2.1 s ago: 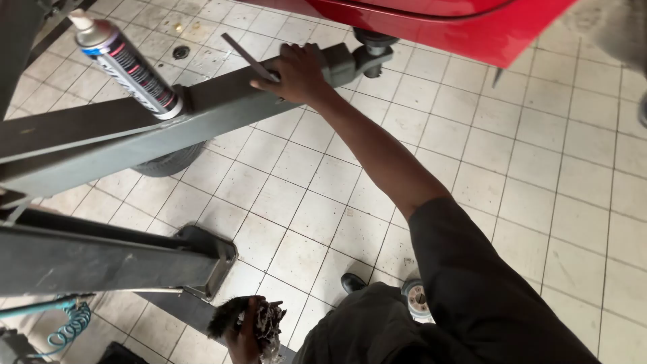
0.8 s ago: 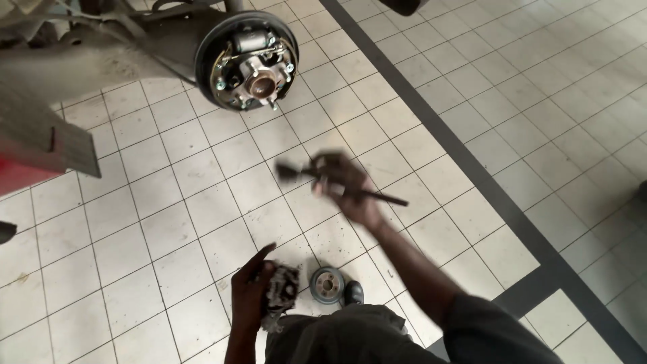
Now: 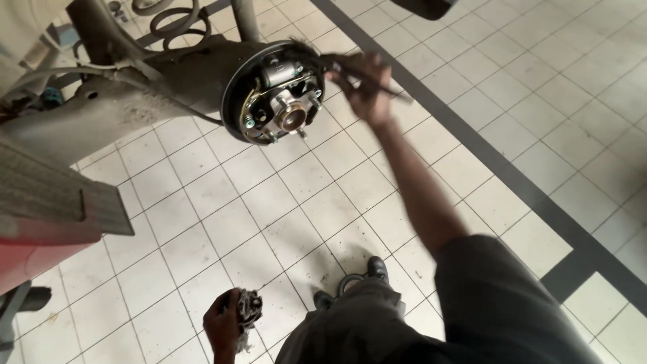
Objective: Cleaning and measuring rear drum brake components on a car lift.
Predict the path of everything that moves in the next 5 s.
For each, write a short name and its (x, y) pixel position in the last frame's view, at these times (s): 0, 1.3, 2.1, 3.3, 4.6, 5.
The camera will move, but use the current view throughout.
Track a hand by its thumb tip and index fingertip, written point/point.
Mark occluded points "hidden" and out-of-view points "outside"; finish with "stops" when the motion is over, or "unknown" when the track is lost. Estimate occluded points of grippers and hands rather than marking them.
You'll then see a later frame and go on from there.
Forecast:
dark paintbrush with reddish handle: (349, 71) (344, 159) (274, 201) (248, 174) (289, 162) (292, 160)
crumpled dirty rag: (248, 311) (251, 315) (243, 332) (250, 348) (250, 319) (247, 325)
left hand: (235, 291)/(234, 292) (239, 298)/(238, 302) (236, 319)/(233, 324) (239, 330)/(238, 331) (240, 308)/(237, 308) (237, 316)/(236, 316)
right hand: (324, 78)/(331, 66) (334, 165)/(333, 156) (274, 209)/(271, 208) (242, 152)/(240, 131) (289, 164)/(283, 156) (288, 159)/(286, 154)

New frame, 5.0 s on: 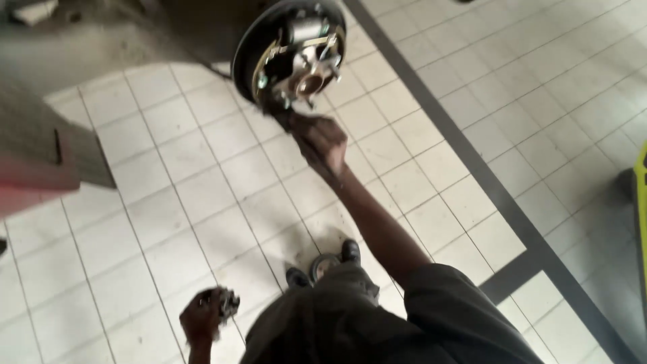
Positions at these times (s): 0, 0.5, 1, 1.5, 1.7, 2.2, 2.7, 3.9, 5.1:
dark paintbrush with reddish handle: (301, 136) (293, 167) (329, 186) (395, 72) (334, 156) (360, 33) (354, 43) (368, 160) (371, 131)
crumpled dirty rag: (226, 303) (224, 326) (228, 325) (230, 303) (227, 303) (227, 311) (224, 313) (208, 337) (230, 323)
left hand: (217, 293)/(215, 294) (216, 286)/(212, 289) (218, 307)/(216, 309) (220, 286)/(217, 288) (214, 289)/(211, 291) (216, 293)/(212, 294) (213, 300)/(209, 301) (198, 316)/(197, 316) (226, 307)/(224, 309)
right hand: (296, 136)/(297, 130) (292, 163)/(293, 157) (318, 182)/(322, 177) (368, 77)/(378, 68) (334, 149)/(334, 145) (325, 41)/(338, 33) (327, 53)/(338, 41) (349, 153)/(345, 149) (351, 128)/(354, 127)

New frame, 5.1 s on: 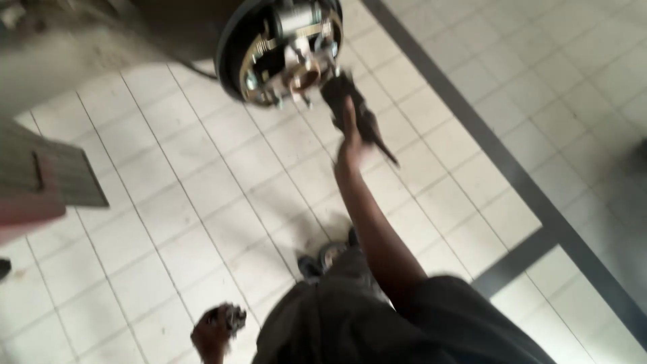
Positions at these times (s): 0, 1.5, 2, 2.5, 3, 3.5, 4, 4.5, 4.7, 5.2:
dark paintbrush with reddish handle: (357, 116) (270, 148) (305, 160) (301, 13) (313, 28) (309, 23) (379, 58) (357, 112) (315, 151) (292, 159)
crumpled dirty rag: (233, 318) (236, 327) (228, 330) (234, 323) (231, 319) (236, 312) (227, 317) (226, 319) (229, 310) (232, 303)
left hand: (227, 304)/(225, 306) (223, 328)/(229, 331) (217, 314)/(216, 317) (219, 310)/(217, 312) (216, 307)/(215, 309) (222, 301)/(221, 302) (213, 302)/(212, 304) (211, 312)/(211, 313) (214, 304)/(214, 305) (220, 287)/(217, 289)
right hand: (334, 114)/(337, 112) (266, 156)/(272, 148) (291, 152)/(300, 153) (286, 36)/(283, 21) (295, 28)/(303, 19) (294, 14)/(293, 12) (344, 61)/(354, 52) (342, 108)/(344, 111) (313, 145)/(309, 146) (276, 151)/(280, 142)

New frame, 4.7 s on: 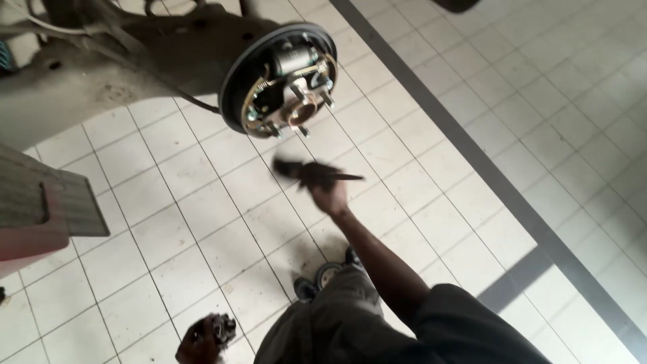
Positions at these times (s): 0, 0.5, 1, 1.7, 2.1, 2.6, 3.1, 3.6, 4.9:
dark paintbrush with reddish handle: (313, 173) (290, 181) (298, 164) (246, 170) (295, 107) (353, 127) (365, 77) (374, 121) (312, 66)
crumpled dirty rag: (222, 330) (225, 323) (226, 332) (226, 333) (227, 326) (230, 319) (237, 308) (234, 314) (236, 305)
left hand: (208, 323)/(207, 324) (214, 305)/(212, 307) (213, 314)/(212, 314) (215, 323)/(216, 321) (213, 316)/(211, 316) (218, 303)/(214, 303) (223, 301)/(220, 300) (224, 298)/(221, 299) (224, 296)/(221, 296)
right hand: (312, 167)/(308, 167) (275, 173)/(280, 164) (273, 173)/(273, 155) (238, 164)/(227, 135) (261, 124)/(258, 108) (339, 108)/(340, 124) (335, 72)/(337, 88) (328, 111)/(320, 106) (273, 89)/(284, 97)

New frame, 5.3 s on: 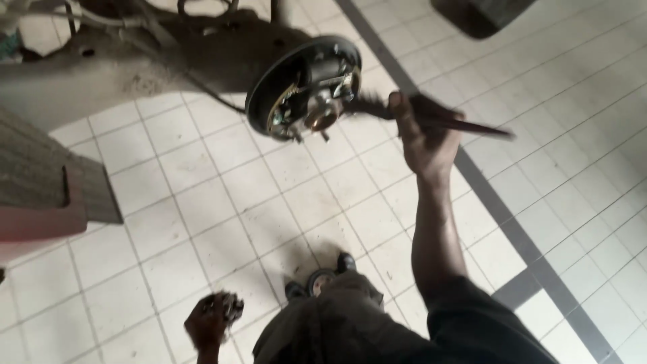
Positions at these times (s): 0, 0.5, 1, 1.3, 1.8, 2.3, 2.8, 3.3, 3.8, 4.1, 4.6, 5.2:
dark paintbrush with reddish handle: (423, 117) (395, 118) (310, 126) (317, 179) (310, 161) (343, 153) (303, 171) (307, 160) (318, 93) (383, 88) (348, 96) (372, 58)
crumpled dirty rag: (231, 307) (232, 312) (232, 311) (229, 316) (231, 312) (232, 309) (228, 315) (228, 308) (239, 297) (229, 315) stops
left hand: (222, 292)/(219, 293) (218, 300)/(215, 300) (219, 300)/(216, 301) (218, 299)/(214, 300) (219, 302)/(216, 301) (220, 306)/(216, 306) (219, 299)/(217, 300) (219, 294)/(214, 294) (228, 285)/(224, 283) (218, 297)/(215, 296) stops
right hand: (389, 100)/(381, 107) (376, 109)/(364, 112) (291, 127)/(300, 119) (292, 179)/(297, 173) (308, 163)/(308, 160) (332, 164)/(338, 164) (313, 157)/(314, 162) (305, 145)/(311, 141) (312, 106)/(312, 95) (352, 101)/(358, 93) (333, 94)/(331, 94) (342, 64)/(349, 50)

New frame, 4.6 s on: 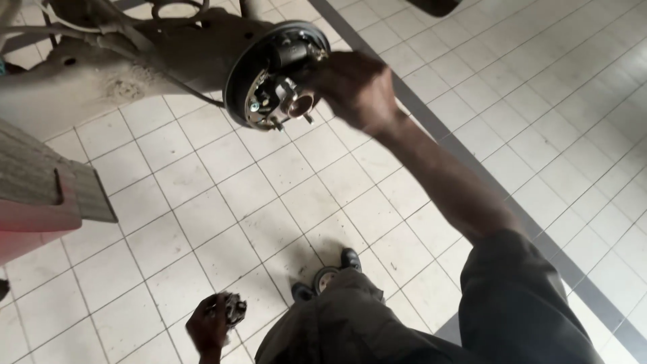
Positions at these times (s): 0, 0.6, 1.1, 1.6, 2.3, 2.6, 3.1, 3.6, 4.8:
dark paintbrush with reddish handle: (329, 76) (348, 35) (368, 65) (316, 153) (278, 162) (318, 150) (332, 53) (277, 181) (340, 124)
crumpled dirty rag: (235, 308) (238, 308) (207, 347) (221, 298) (243, 314) (239, 297) (233, 313) (237, 301) (248, 287)
left hand: (222, 293)/(220, 293) (225, 294)/(222, 295) (193, 339)/(190, 342) (209, 288)/(206, 288) (229, 294)/(225, 294) (224, 293)/(221, 293) (217, 302)/(214, 301) (223, 292)/(218, 291) (233, 283)/(229, 283)
right hand: (314, 75)/(311, 75) (319, 44)/(325, 29) (347, 65)/(359, 67) (297, 157)/(293, 154) (268, 167)/(271, 157) (306, 144)/(317, 146) (311, 53)/(316, 43) (281, 177)/(277, 175) (330, 122)/(338, 121)

